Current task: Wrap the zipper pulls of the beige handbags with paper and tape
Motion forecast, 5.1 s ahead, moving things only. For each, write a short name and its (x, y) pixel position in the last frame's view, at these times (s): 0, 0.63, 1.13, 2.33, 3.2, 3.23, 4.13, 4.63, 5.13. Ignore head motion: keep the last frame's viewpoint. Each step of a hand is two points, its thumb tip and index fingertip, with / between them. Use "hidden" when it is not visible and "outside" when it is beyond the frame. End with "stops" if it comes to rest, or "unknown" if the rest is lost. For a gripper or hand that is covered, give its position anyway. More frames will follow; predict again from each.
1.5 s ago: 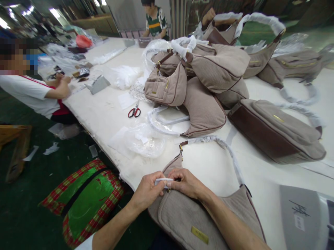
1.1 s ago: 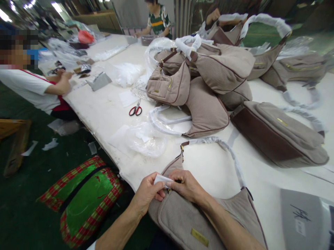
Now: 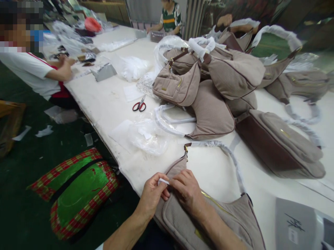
beige handbag with wrapped strap: (209, 219) (212, 227) (214, 227) hidden (233, 227) (233, 228) (247, 237) (238, 225) (244, 232)
small white wrapping paper: (164, 181) (168, 187) (168, 195) hidden (202, 190) (202, 190) (197, 190) (194, 187) (199, 187)
piece of clear tape: hidden hidden hidden hidden outside outside (247, 219) (201, 189) (201, 190)
left hand: (167, 183)/(168, 181) (172, 190)/(171, 186) (176, 194)/(173, 197) unknown
right hand: (173, 185)/(170, 187) (177, 198)/(173, 195) (180, 200)/(173, 197) outside outside outside (251, 224)/(246, 229) (201, 189)/(203, 197) (200, 189)/(200, 196)

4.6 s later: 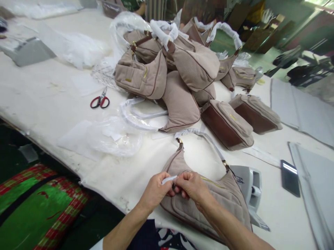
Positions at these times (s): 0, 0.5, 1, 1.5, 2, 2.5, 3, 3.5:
beige handbag with wrapped strap: (205, 200) (209, 204) (215, 207) (214, 205) (218, 206) (214, 202) (204, 210) (198, 202)
left hand: (173, 182)/(173, 184) (176, 181)/(173, 184) (176, 181)/(174, 170) (171, 179)/(169, 169) (174, 181)/(170, 179) (171, 179)/(171, 179) (175, 174)/(173, 177) (167, 175)/(163, 173)
right hand: (175, 180)/(177, 187) (174, 180)/(175, 186) (177, 183)/(174, 178) (172, 181)/(171, 179) (184, 182)/(178, 176) (194, 168)/(189, 158) (221, 188)/(218, 185) (181, 157)/(180, 157)

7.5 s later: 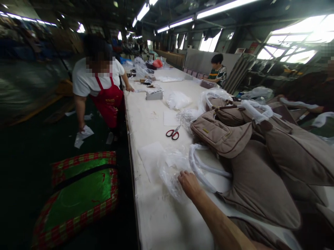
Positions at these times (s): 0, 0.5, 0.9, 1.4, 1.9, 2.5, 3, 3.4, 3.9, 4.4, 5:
small white wrapping paper: hidden hidden hidden outside outside outside outside (281, 246) outside outside outside

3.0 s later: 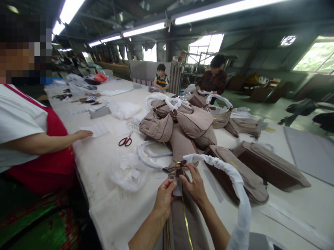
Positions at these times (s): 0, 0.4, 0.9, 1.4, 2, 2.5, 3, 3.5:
beige handbag with wrapped strap: (184, 224) (172, 212) (175, 225) (181, 220) (185, 220) (187, 219) (191, 222) (188, 220)
small white wrapping paper: (177, 187) (174, 175) (178, 177) (181, 179) (180, 180) (181, 185) (182, 188) (181, 189)
left hand: (177, 181)/(176, 183) (178, 170)/(173, 173) (185, 182)/(183, 183) (185, 180)/(185, 185) (181, 181)/(182, 183) (183, 186)/(185, 183) (186, 188)/(183, 187) (183, 184)/(180, 186)
right hand: (182, 176)/(183, 168) (181, 170)/(181, 177) (188, 185)/(183, 175) (188, 183)/(182, 176) (188, 183)/(183, 179) (188, 187)/(185, 187) (190, 192)/(187, 189) (189, 188)/(186, 186)

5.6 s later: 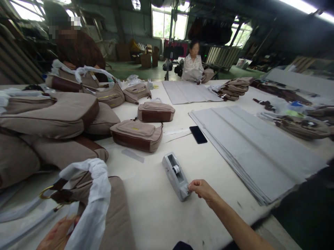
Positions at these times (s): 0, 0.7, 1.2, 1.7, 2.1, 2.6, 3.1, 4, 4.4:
beige handbag with wrapped strap: hidden hidden (84, 245) outside outside outside outside outside outside
small white wrapping paper: hidden hidden (68, 214) (63, 218) (67, 217) (65, 226) (64, 229) (67, 229) (60, 224)
piece of clear tape: (188, 188) (195, 203) (137, 196) (63, 214) (72, 211) (69, 218) hidden hidden hidden
right hand: (189, 186)/(191, 190) (193, 200)/(198, 205) (136, 200)/(141, 203) (62, 216)/(70, 216) (73, 210)/(80, 212) (75, 213)/(71, 213) (73, 216)/(63, 219) (66, 218)/(73, 221) (56, 220)/(72, 224)

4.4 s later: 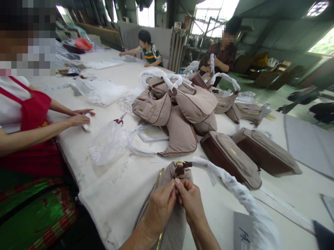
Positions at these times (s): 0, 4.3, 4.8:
beige handbag with wrapped strap: (167, 219) (203, 84) (203, 84)
beige handbag with brown base: (231, 158) hidden (262, 162)

